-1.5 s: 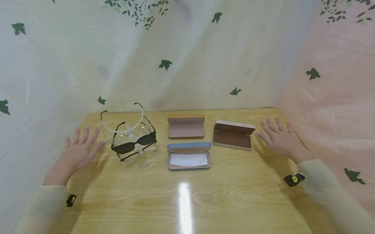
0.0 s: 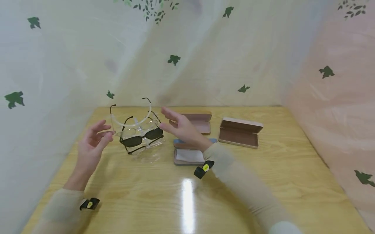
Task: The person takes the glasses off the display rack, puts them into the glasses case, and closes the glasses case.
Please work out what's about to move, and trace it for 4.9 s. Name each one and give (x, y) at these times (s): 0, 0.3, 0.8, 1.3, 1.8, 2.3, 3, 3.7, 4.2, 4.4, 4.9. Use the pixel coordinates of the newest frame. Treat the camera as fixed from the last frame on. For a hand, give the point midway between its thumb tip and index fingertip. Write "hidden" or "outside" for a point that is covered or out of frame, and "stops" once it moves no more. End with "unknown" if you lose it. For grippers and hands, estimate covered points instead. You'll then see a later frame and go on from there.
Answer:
thin metal-framed glasses: (136, 129) (136, 129) (136, 129) (136, 128) (136, 127) (137, 126) (190, 129) (202, 140) stops
left hand: (110, 128) (113, 131) (117, 131) (117, 133) (116, 133) (116, 131) (167, 131) (183, 139) stops
right hand: (162, 116) (155, 117) (156, 117) (155, 116) (155, 117) (158, 114) (209, 121) (225, 134) (223, 139) stops

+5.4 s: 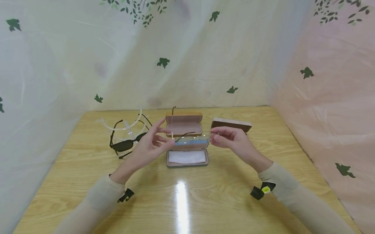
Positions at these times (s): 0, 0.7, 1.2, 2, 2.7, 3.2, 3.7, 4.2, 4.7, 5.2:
thin metal-framed glasses: (192, 140) (190, 140) (190, 141) (191, 143) (192, 145) (192, 147) (189, 154) (189, 157) stops
left hand: (171, 131) (174, 130) (176, 132) (180, 144) (181, 147) (180, 149) (177, 152) (175, 156) stops
right hand: (213, 136) (211, 135) (211, 136) (211, 137) (210, 141) (210, 143) (206, 151) (204, 153) stops

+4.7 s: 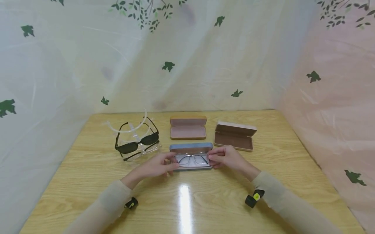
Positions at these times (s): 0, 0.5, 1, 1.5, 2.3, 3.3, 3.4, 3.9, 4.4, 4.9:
left hand: (179, 159) (179, 161) (176, 161) (175, 150) (176, 149) (176, 153) (176, 154) stops
right hand: (209, 156) (209, 158) (213, 153) (213, 143) (209, 145) (209, 148) (210, 149) (210, 152) (210, 156) (209, 152)

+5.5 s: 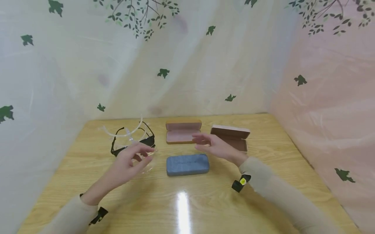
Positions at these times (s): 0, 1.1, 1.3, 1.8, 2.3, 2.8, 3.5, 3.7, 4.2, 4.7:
black sunglasses: (134, 146) (135, 148) (135, 148) (134, 148) (133, 148) (140, 154) (162, 155) (169, 154) (192, 152) (195, 146)
left hand: (153, 156) (112, 147) (113, 148) (115, 146) (116, 146) (116, 169) (139, 167) (145, 166) (167, 159) (174, 147)
right hand: (194, 142) (156, 137) (153, 138) (151, 138) (151, 140) (158, 143) (181, 143) (188, 143) (206, 144) (212, 138)

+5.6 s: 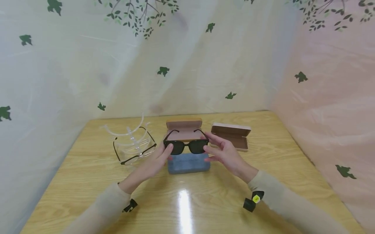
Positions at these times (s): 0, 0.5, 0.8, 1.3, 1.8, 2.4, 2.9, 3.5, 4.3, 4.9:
black sunglasses: (187, 146) (191, 147) (192, 148) (194, 148) (192, 150) (191, 151) (190, 152) (190, 155) (196, 155) (208, 145)
left hand: (173, 140) (172, 137) (174, 140) (175, 142) (174, 142) (174, 143) (173, 143) (173, 145) (184, 152) (196, 144)
right hand: (205, 140) (208, 139) (209, 139) (210, 139) (208, 141) (208, 142) (205, 147) (205, 152) (209, 148) (224, 144)

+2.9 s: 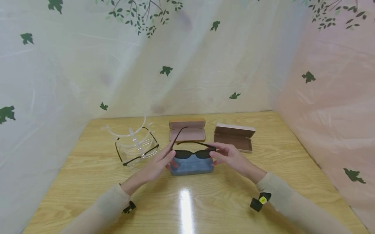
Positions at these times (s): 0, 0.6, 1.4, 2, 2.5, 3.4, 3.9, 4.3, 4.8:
black sunglasses: (193, 154) (194, 157) (199, 157) (212, 147) (223, 139) (234, 140) stops
left hand: (176, 145) (176, 147) (187, 154) (200, 146) (211, 133) (219, 132) stops
right hand: (209, 149) (209, 154) (213, 150) (228, 145) (241, 140) (251, 137) stops

